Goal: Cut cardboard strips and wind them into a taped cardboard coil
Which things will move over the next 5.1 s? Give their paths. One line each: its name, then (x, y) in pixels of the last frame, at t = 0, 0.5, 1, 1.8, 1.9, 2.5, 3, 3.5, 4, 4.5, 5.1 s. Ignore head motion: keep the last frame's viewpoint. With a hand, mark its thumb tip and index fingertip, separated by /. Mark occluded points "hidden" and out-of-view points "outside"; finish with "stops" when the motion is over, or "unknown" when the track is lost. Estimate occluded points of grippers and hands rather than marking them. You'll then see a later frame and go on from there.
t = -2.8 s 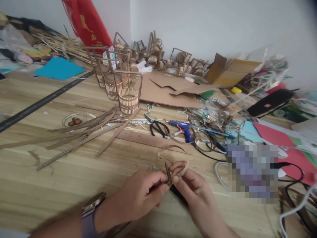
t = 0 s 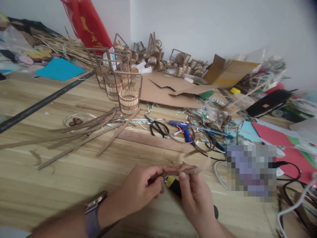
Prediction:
corrugated cardboard strip: (116, 229) (130, 215) (127, 209) (134, 207) (134, 208) (161, 179) (155, 147) (165, 159) (157, 117) (158, 124) (159, 124)
thin curled brown paper strip: (194, 167) (176, 176) (164, 190) outside outside hidden hidden hidden hidden hidden hidden
black and yellow utility knife: (181, 190) (181, 190) (181, 190) (181, 190) (181, 190) (181, 190) (181, 190) (181, 190) (185, 172) (210, 173) (213, 155)
left hand: (162, 179)/(162, 191) (154, 162)/(155, 170) (154, 172)/(150, 183) (162, 169)/(155, 177) (166, 171)/(160, 177) (163, 182)/(161, 192) (129, 151)/(130, 159) (128, 176)/(137, 174) (139, 146)/(141, 148) (139, 149)/(141, 152) (137, 149)/(139, 154)
right hand: (180, 170)/(175, 173) (175, 185)/(174, 194) (165, 193)/(165, 198) outside outside (168, 181)/(160, 182) (200, 152)/(204, 160) (198, 149)/(201, 157) (182, 175)/(174, 173) (194, 154)/(186, 151) (205, 145)/(206, 137)

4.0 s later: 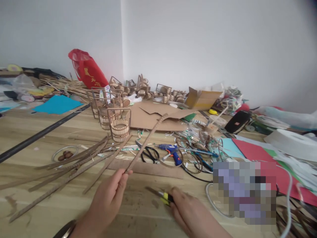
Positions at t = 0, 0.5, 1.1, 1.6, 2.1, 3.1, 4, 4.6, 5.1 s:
corrugated cardboard strip: (144, 144) (146, 150) (146, 150) (147, 136) (175, 190) outside outside outside outside
black and yellow utility knife: (170, 199) (186, 195) (198, 176) (188, 166) (192, 180) stops
left hand: (127, 175)/(130, 177) (128, 179)/(131, 183) (125, 179)/(128, 185) (127, 170)/(129, 180) (144, 194)/(143, 206) (157, 193)/(156, 210) (154, 214)/(153, 233) (156, 209)/(152, 219) (156, 206)/(152, 217)
right hand: (175, 206)/(167, 205) (179, 178)/(174, 175) (192, 167)/(192, 158) (181, 174)/(176, 168) (176, 187)/(170, 168) (156, 197)/(145, 191) (154, 215)/(145, 227) (154, 208)/(147, 213) (151, 209)/(145, 218)

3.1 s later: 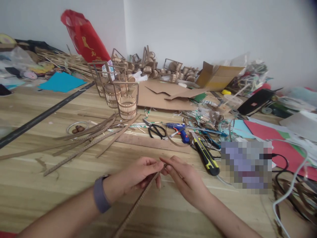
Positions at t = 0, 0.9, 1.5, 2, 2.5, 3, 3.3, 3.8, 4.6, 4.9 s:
corrugated cardboard strip: (137, 202) (137, 202) (140, 207) (143, 206) (142, 202) (146, 206) (147, 206) (145, 207) stops
left hand: (168, 162)/(165, 175) (165, 178)/(163, 191) (167, 174)/(162, 182) (166, 172)/(161, 181) (165, 167)/(158, 175) (167, 170)/(159, 179) (168, 172)/(159, 180) (166, 180)/(161, 186) (169, 174)/(162, 185) (169, 176)/(161, 182)
right hand: (166, 165)/(155, 161) (165, 178)/(156, 187) (164, 173)/(157, 178) (161, 174)/(155, 181) (163, 169)/(159, 169) (165, 172)/(166, 180) (164, 174)/(168, 184) (161, 183)/(165, 185) (164, 177)/(166, 182) (165, 177)/(167, 182)

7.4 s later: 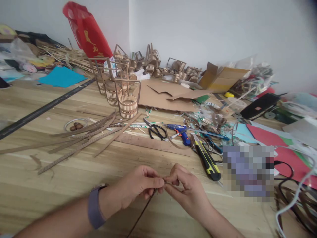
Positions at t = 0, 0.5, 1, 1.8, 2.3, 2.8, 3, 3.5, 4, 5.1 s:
corrugated cardboard strip: (143, 212) (142, 215) (142, 214) (146, 212) (147, 212) (145, 208) (143, 209) (126, 210) (129, 209) (167, 195)
left hand: (168, 183)/(161, 188) (167, 189)/(161, 190) (169, 190)/(163, 197) (169, 184)/(164, 190) (170, 185)/(163, 188) (167, 179)/(159, 183) (168, 181)/(158, 183) (169, 196)/(155, 194) (171, 201)/(167, 201) (172, 203)/(173, 199)
right hand: (162, 181)/(168, 190) (159, 186)/(156, 189) (157, 188)/(167, 193) (161, 182)/(160, 185) (159, 183)/(166, 187) (159, 180)/(156, 181) (159, 181)/(157, 189) (165, 191)/(161, 194) (161, 194)/(161, 196) (163, 199)/(163, 196)

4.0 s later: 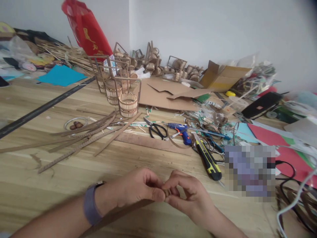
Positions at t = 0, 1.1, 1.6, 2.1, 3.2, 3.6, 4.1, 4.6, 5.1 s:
corrugated cardboard strip: (130, 208) (168, 194) (166, 189) (167, 192) (167, 194) (159, 184) (167, 194) (161, 185) (169, 197)
left hand: (172, 201)/(168, 201) (173, 203)/(173, 199) (169, 194)/(167, 195) (171, 201)/(170, 198) (174, 200)/(168, 198) (161, 188)/(158, 192) (175, 199)/(170, 201) (165, 191)/(160, 193) (175, 200)/(169, 202)
right hand: (162, 193)/(162, 195) (164, 199)/(164, 196) (164, 192)/(159, 185) (164, 194)/(163, 191) (164, 197)/(164, 192) (164, 186)/(157, 184) (165, 196)/(165, 193) (163, 187)/(159, 187) (164, 200)/(165, 195)

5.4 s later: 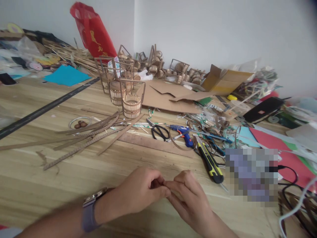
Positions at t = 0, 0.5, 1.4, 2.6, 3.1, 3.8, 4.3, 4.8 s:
corrugated cardboard strip: (165, 186) (173, 198) (175, 158) (174, 160) (189, 162) (185, 180) (188, 177) (225, 206)
left hand: (169, 192)/(164, 194) (180, 202)/(170, 204) (149, 142)/(151, 149) (175, 182)/(177, 195) (172, 178)/(166, 193) (174, 187)/(170, 191) (171, 193)/(164, 176) (174, 185)/(170, 193)
right hand: (167, 189)/(164, 186) (169, 201)/(169, 196) (181, 181)/(182, 180) (169, 185)/(165, 180) (168, 187)/(167, 186) (170, 195)/(169, 185) (169, 202)/(161, 191) (167, 188)/(168, 183)

